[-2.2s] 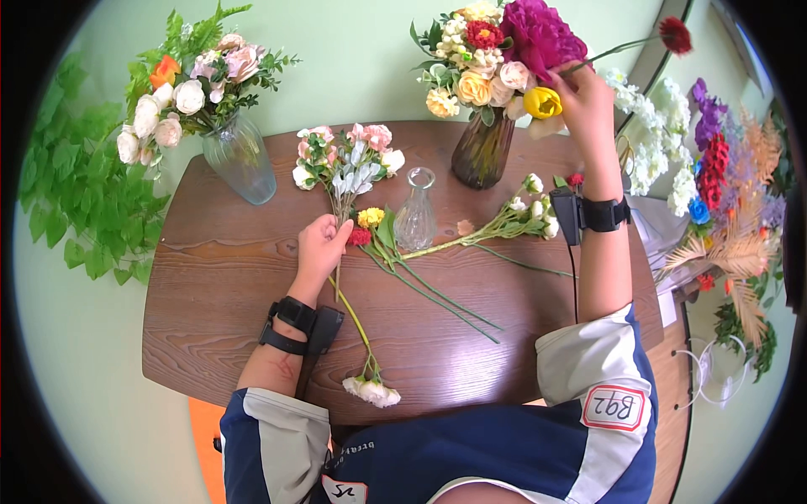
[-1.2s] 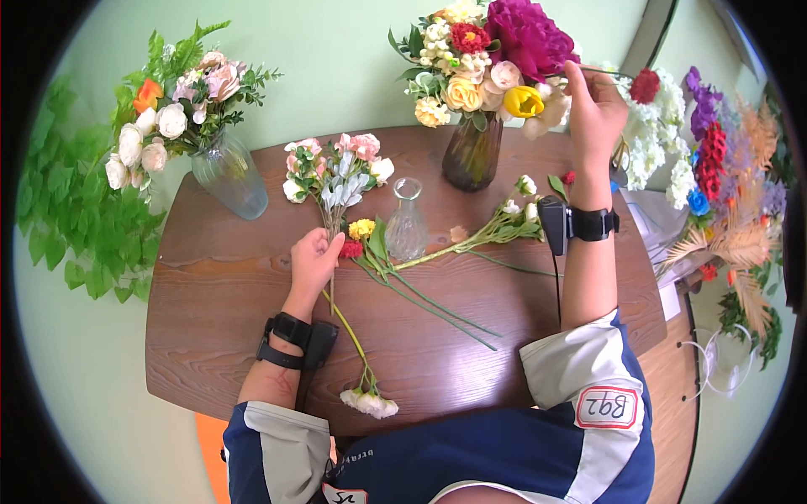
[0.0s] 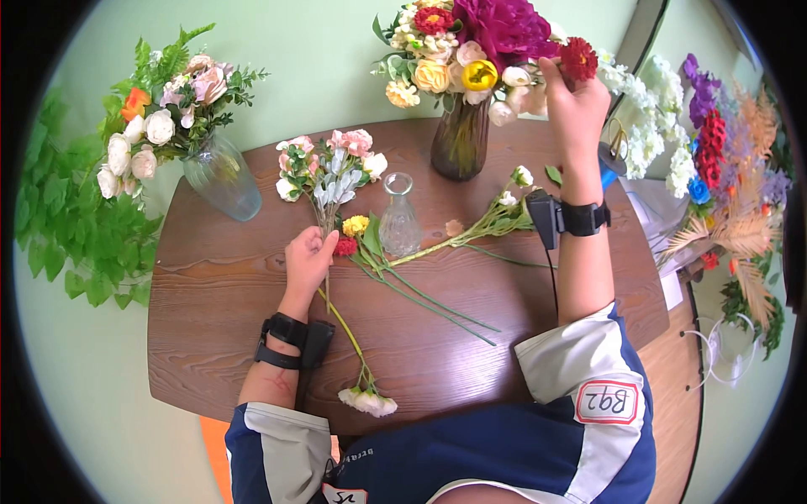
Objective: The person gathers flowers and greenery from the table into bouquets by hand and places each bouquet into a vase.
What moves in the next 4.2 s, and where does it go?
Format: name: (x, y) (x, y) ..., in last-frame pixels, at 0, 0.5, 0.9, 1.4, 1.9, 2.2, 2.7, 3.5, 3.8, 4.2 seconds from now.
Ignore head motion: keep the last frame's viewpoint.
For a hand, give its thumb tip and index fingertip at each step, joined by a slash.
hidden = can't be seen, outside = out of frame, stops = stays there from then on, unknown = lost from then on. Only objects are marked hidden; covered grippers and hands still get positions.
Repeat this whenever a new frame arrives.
dark glass vase with mixed bouquet: (469, 91) (469, 91) (469, 91) (469, 91) (469, 91) (469, 91) (467, 86) (529, 89) (523, 114) (523, 114)
small clear glass vase: (398, 219) (398, 219) (398, 219) (398, 219) (398, 219) (398, 219) (398, 219) (398, 219) (393, 219) (383, 171)
dark red flower on thin stem: (575, 60) (541, 26) (513, 30) (530, 27) (536, 34) (536, 34) (534, 33) (603, 59) stops
right hand: (547, 60)/(551, 64) (506, 48)/(509, 43) (508, 65)/(510, 58) (514, 55)/(513, 51) (529, 70)/(530, 69) (463, 130)/(480, 137) (447, 122)/(472, 97) (496, 161)/(524, 128) (397, 255)/(397, 172) (367, 175)/(380, 153)

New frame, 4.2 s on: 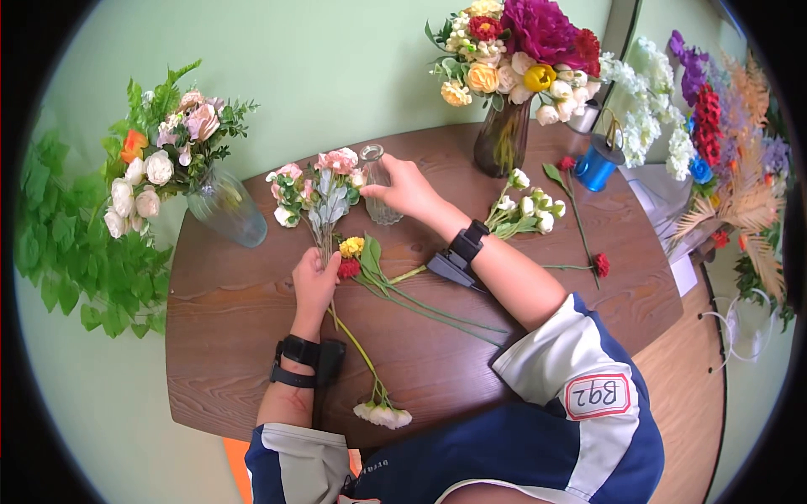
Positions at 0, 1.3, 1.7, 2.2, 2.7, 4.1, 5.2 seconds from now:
pink and white flower bouquet: (322, 198) (299, 188) (282, 186) (258, 185) (265, 184) (355, 186) (342, 223)
red carnation stem: (398, 304) (396, 283) (376, 236) (391, 258) (362, 331) stops
yellow flower stem with leaf: (400, 294) (403, 275) (395, 226) (386, 253) (389, 329) stops
white ranunculus spray: (514, 214) (514, 214) (514, 214) (514, 214) (502, 225) (444, 156) (530, 200)
left hand: (337, 253)/(330, 263) (319, 244)/(323, 260) (326, 256)/(331, 267) (314, 262)/(322, 272) (313, 256)/(316, 266) (401, 296)/(383, 282) (413, 305)/(408, 303)
right hand: (364, 194)/(375, 171) (428, 311)/(436, 303) (410, 293)/(417, 277) (406, 302)/(413, 294) (431, 260)/(424, 248) (427, 300)/(402, 273) (378, 314)/(383, 294)

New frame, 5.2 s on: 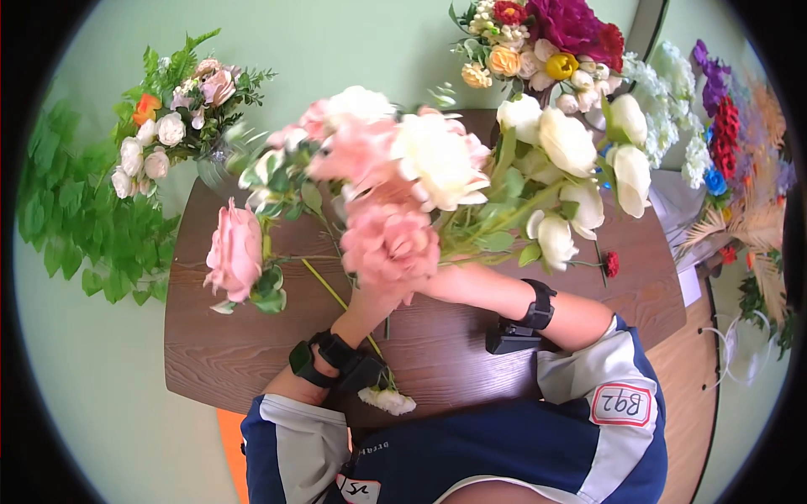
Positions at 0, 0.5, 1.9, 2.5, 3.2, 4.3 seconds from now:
pink and white flower bouquet: (353, 195) (360, 243) (312, 174) (323, 171) (260, 150) (316, 185)
white ranunculus spray: (549, 176) (538, 160) (356, 96) (344, 91) (329, 86) (363, 74)
cream peony stem: (381, 368) (381, 368) (381, 368) (381, 368) (374, 364) (526, 235)
left hand: (419, 283)/(413, 281) (414, 296)/(412, 292) (417, 216)/(397, 222) (380, 229)/(402, 186) (355, 196)/(328, 214) (380, 213)/(380, 219)
right hand: (383, 287)/(389, 268) (381, 270)/(387, 264) (385, 280)/(412, 293) (391, 270)/(425, 275) (387, 324)/(364, 308) (469, 215)/(469, 201)

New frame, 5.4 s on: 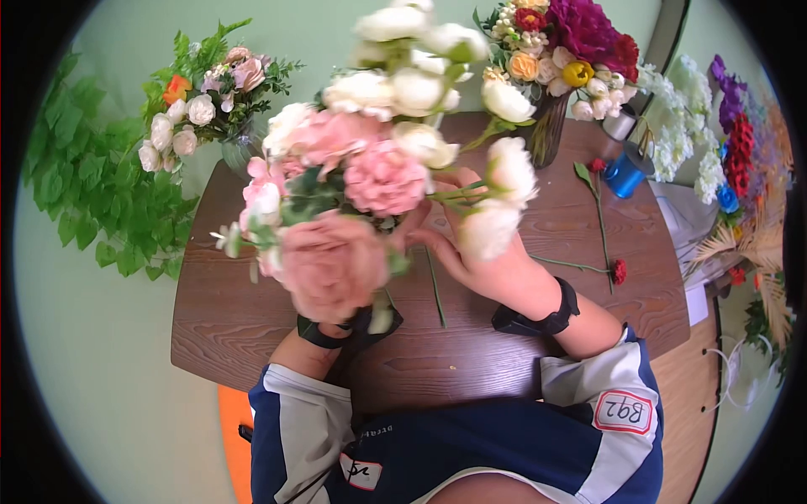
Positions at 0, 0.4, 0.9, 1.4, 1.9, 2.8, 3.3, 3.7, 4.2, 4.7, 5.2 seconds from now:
pink and white flower bouquet: (347, 183) (319, 177) (317, 161) (329, 157) (341, 178) (395, 105) (303, 139) (301, 144) (270, 177) (281, 189) (322, 193)
white ranunculus spray: (422, 82) (351, 62) (351, 46) (364, 51) (419, 72) (369, 63) (331, 58) (325, 63) (263, 91) (263, 109) (317, 103)
cream peony stem: (492, 199) (366, 213) (377, 151) (384, 147) (382, 218) (474, 103) (314, 140) (302, 155) (280, 229) (329, 260) (397, 249)
red flower stem with leaf: (599, 208) (599, 208) (599, 208) (599, 208) (599, 208) (599, 208) (599, 208) (599, 208) (599, 208) (599, 208) (565, 162)
left hand: (424, 227)/(420, 211) (396, 204)/(384, 238) (399, 197)/(388, 222) (414, 204)/(397, 231) (389, 219)/(379, 240) (432, 241)/(435, 185) (394, 205)/(378, 227) (395, 197)/(373, 228) (380, 194)/(357, 224) (367, 199)/(345, 226) (319, 218)/(303, 247)
right hand: (433, 234)/(433, 207) (394, 273)/(395, 236) (398, 264)/(409, 280) (403, 265)/(425, 283) (401, 261)/(403, 279) (445, 229)/(437, 252) (404, 262)/(416, 284) (399, 260)/(414, 280) (480, 226)/(492, 215) (611, 209)/(615, 207) (569, 186)/(576, 193)

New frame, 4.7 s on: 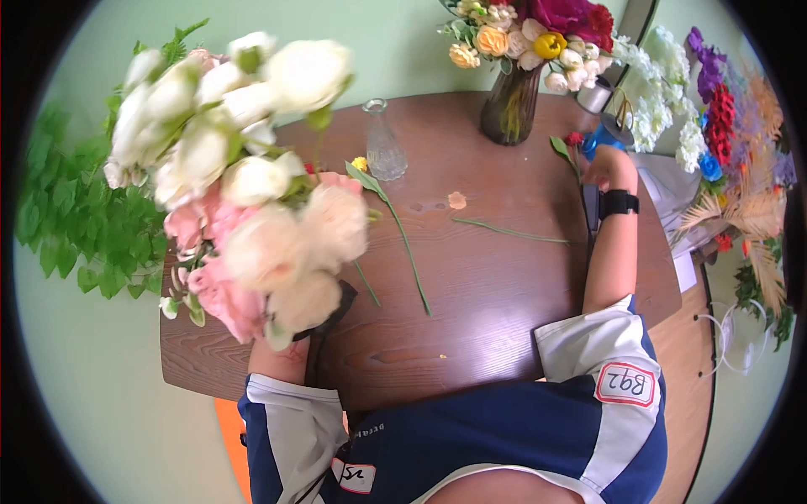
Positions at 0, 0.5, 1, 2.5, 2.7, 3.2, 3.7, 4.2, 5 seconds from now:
pink and white flower bouquet: (246, 189) (289, 188) (308, 187) (380, 185) (317, 162) (317, 163) (312, 174) (283, 157) (280, 150)
white ranunculus spray: (221, 107) (277, 95) (305, 82) (450, 84) (323, 25) (302, 36) (324, 48) (298, 55) (275, 43)
cream peony stem: (300, 258) (376, 238) (395, 244) (456, 275) (384, 183) (381, 192) (374, 240) (321, 173) (330, 147)
red flower stem with leaf: (575, 170) (542, 135) outside (543, 209) (351, 43) (366, 73) (351, 110) (271, 51) (287, 56)
left hand: (336, 190)/(316, 221) (288, 215)/(275, 247) (350, 99)/(331, 132) (368, 212)/(346, 246) (384, 178)/(363, 211) (352, 163)/(346, 165) (349, 189)/(347, 190) (383, 181)/(356, 212) (375, 177)/(354, 211)
right hand: (592, 181)/(597, 179) (548, 161)/(555, 167) (534, 117)/(531, 112) (430, 237)/(439, 220) (416, 209)/(421, 195) (438, 202)/(430, 202) (461, 186)/(461, 182) (391, 255)/(403, 248) (396, 262)/(408, 260)

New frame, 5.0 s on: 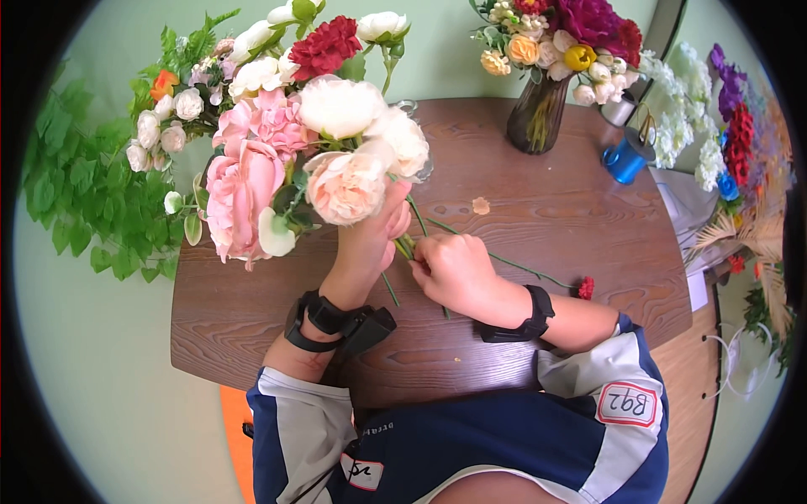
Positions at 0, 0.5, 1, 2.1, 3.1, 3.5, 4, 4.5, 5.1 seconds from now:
pink and white flower bouquet: (309, 145) (320, 144) (336, 149) (338, 135) (406, 200) (438, 268) (435, 245) (385, 193) (398, 194)
white ranunculus spray: (309, 38) (337, 34) (364, 36) (363, 38) (478, 97) (564, 290) (556, 219) (437, 96) (456, 91)
cream peony stem: (359, 145) (392, 172) (413, 185) (415, 162) (483, 280) (477, 283) (468, 286) (459, 290) (472, 287)
red flower stem with leaf: (328, 53) (352, 75) (394, 101) (390, 88) (507, 224) (494, 370) (525, 319) (463, 223) (477, 216)
red carnation stem: (527, 270) (527, 270) (466, 239) (443, 106) (653, 137) (590, 87) (540, 93) (558, 129) (582, 193)
left hand: (404, 178)/(382, 210) (400, 187)/(387, 203) (328, 206)/(341, 195) (380, 183)/(377, 172) (344, 184)/(353, 197) (338, 209)/(347, 216) (350, 213)/(360, 213) (358, 213)/(366, 204) (359, 238)/(366, 217)
right hand: (418, 264)/(429, 262) (425, 257)/(431, 256) (490, 252)/(491, 247) (443, 222)/(430, 207) (518, 167)/(582, 148) (518, 126)/(508, 120) (477, 185)/(476, 176) (449, 209)/(445, 213) (445, 224)/(459, 214)

